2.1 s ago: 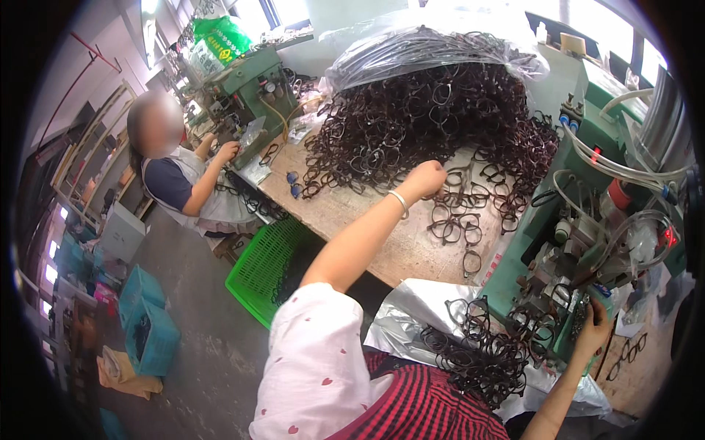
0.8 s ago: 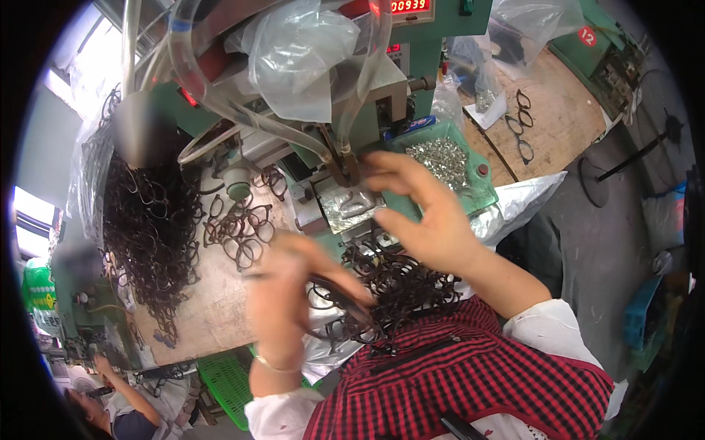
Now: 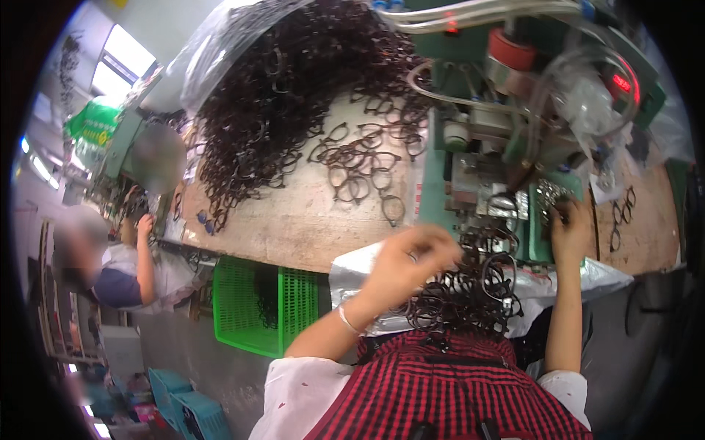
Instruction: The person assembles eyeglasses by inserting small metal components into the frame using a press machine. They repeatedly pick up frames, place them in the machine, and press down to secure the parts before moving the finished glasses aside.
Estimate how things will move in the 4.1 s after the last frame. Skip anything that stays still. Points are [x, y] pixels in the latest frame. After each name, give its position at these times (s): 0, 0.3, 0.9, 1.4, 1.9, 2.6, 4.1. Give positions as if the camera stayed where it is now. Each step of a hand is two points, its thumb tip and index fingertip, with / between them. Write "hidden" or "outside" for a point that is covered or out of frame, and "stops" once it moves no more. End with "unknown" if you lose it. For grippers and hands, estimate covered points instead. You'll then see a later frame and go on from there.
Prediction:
dark eyeglass frame: [369, 170] [358, 154] [359, 194] [414, 196] [504, 279] [425, 89] [417, 123]
left hand: [447, 235]/[451, 238] [369, 161]/[370, 146] [347, 166]/[358, 183] [394, 187]/[412, 197] [501, 272]/[496, 297] [479, 102]/[473, 103] [437, 79]/[448, 102]
right hand: [560, 216]/[564, 210] [564, 205]/[564, 197] [575, 248]/[577, 240] [520, 193]/[541, 165] [521, 188]/[534, 164] [557, 199]/[559, 197] [508, 192]/[528, 166]

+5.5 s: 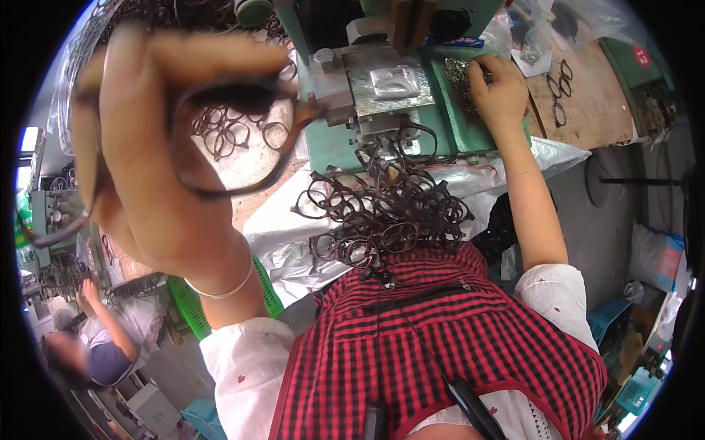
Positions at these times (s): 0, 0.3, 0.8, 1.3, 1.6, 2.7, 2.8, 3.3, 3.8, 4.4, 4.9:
dark eyeglass frame: [160, 159] [178, 148] [231, 146] [229, 97] [404, 143] [403, 129] [403, 129] [403, 129] hidden hidden hidden
left hand: [150, 68]/[186, 32] [172, 87]/[205, 82] [209, 116]/[243, 129] [257, 38]/[299, 71] [423, 121]/[429, 158] [268, 169]/[266, 168] [253, 164]/[253, 170] [238, 148]/[249, 157] [227, 43]/[235, 30] [454, 229]/[460, 225] [323, 159]/[325, 136]
right hand: [474, 65]/[476, 61] [496, 87]/[496, 81] [398, 73]/[414, 46] [410, 97]/[425, 42] [496, 87]/[500, 68] [502, 99]/[503, 90] [515, 122]/[516, 113] [412, 73]/[429, 40] [399, 68]/[425, 23] [524, 70]/[520, 59] [449, 81]/[455, 51]

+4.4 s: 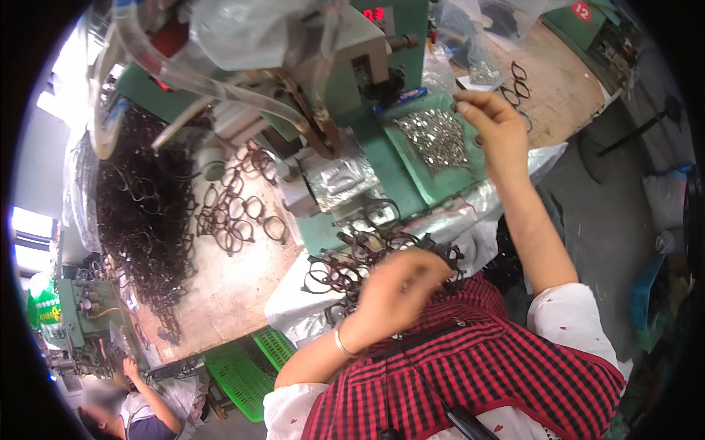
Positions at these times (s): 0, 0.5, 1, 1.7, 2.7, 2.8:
dark eyeglass frame: [264, 218] [270, 218] [224, 262] [354, 198] [378, 186] [378, 186]
left hand: [429, 277]/[433, 273] [314, 243]/[311, 223] [181, 248]/[205, 221] [368, 245]/[376, 232] [195, 193]/[194, 196] [196, 189]/[195, 193]
right hand: [459, 110]/[454, 99] [390, 154]/[388, 124] [345, 167]/[354, 119] [452, 127]/[458, 99] [436, 136]/[434, 126] [434, 133]/[432, 123]

